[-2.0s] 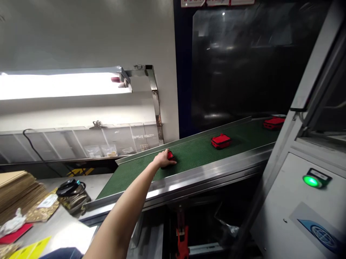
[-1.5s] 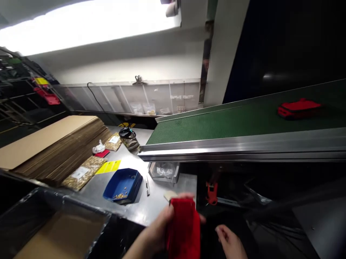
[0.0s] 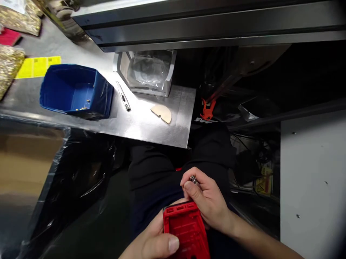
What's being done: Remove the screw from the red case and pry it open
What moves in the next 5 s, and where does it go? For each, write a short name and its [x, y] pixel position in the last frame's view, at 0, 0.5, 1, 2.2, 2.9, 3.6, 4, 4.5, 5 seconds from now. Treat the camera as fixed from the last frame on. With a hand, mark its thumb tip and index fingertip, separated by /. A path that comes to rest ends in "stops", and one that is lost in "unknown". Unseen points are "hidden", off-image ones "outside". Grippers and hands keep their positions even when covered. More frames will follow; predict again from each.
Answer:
red and black plastic case: [186, 234] [185, 232] [182, 230] [182, 228] [184, 234] [187, 243] [187, 232] [180, 227] [172, 224]
small metal nail clipper: [193, 180] [193, 177] [203, 174] [183, 205] [182, 203] [175, 211] [194, 200] [179, 220] [197, 157]
left hand: [177, 244]/[195, 209] [175, 232]/[189, 202] [170, 228]/[188, 198] [186, 241]/[192, 197] [185, 244]/[189, 195] [186, 239]/[193, 191] [186, 255]/[181, 187] outside/[180, 187] [153, 210]/[170, 182]
right hand: [183, 184]/[181, 188] [184, 182]/[181, 186] [189, 175]/[188, 182] [185, 216]/[180, 207] [190, 207]/[185, 205] [185, 219]/[178, 217] [193, 206]/[194, 202] [181, 230]/[177, 228] [193, 162]/[194, 161]

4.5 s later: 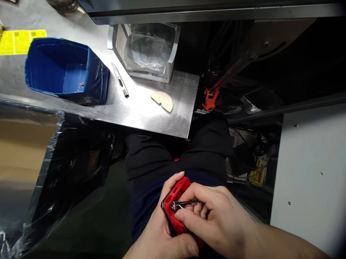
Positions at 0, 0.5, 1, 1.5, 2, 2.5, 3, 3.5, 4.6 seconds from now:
red and black plastic case: [180, 212] [171, 211] [178, 224] [171, 196] [169, 190] [172, 187] [172, 191] [172, 174] [175, 185]
small metal nail clipper: [181, 205] [199, 146] [169, 124] stops
left hand: [202, 248]/[181, 175] [154, 196]/[170, 170] [167, 245]/[178, 178] [155, 171]/[166, 166] [150, 163]/[163, 159] [166, 179]/[174, 169] [167, 176]/[175, 170] [157, 164]/[162, 154] [175, 184]/[175, 162]
right hand: [182, 214]/[178, 213] [194, 151]/[196, 150] [166, 126]/[168, 123] [185, 227]/[182, 206] [180, 212]/[180, 210] [172, 195]/[179, 203] [169, 198]/[177, 205] [171, 184]/[171, 187] [176, 163]/[180, 180]

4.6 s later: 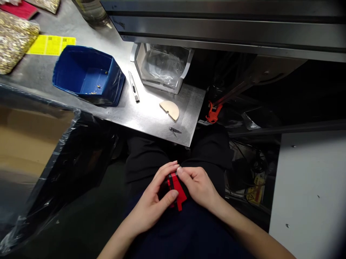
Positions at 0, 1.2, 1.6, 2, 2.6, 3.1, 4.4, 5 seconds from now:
red and black plastic case: [176, 191] [188, 177] [149, 203] [159, 230] [159, 217] [164, 220] [161, 221] [162, 214]
beige half-round pry tool: [170, 109] [170, 109] [170, 109] [165, 108] [178, 226] [170, 223] [174, 229] [177, 206]
left hand: [177, 190]/[179, 168] [161, 192]/[168, 156] [137, 180]/[153, 181] [140, 206]/[164, 188] [151, 179]/[169, 183] [159, 183]/[175, 185] [157, 181]/[172, 185] [157, 176]/[171, 183]
right hand: [179, 169]/[180, 186] [189, 166]/[182, 166] [171, 129]/[172, 132] [165, 110]/[171, 106] [180, 236]/[181, 228] [178, 237]/[185, 232] [179, 231]/[182, 228] [179, 216]/[176, 214]

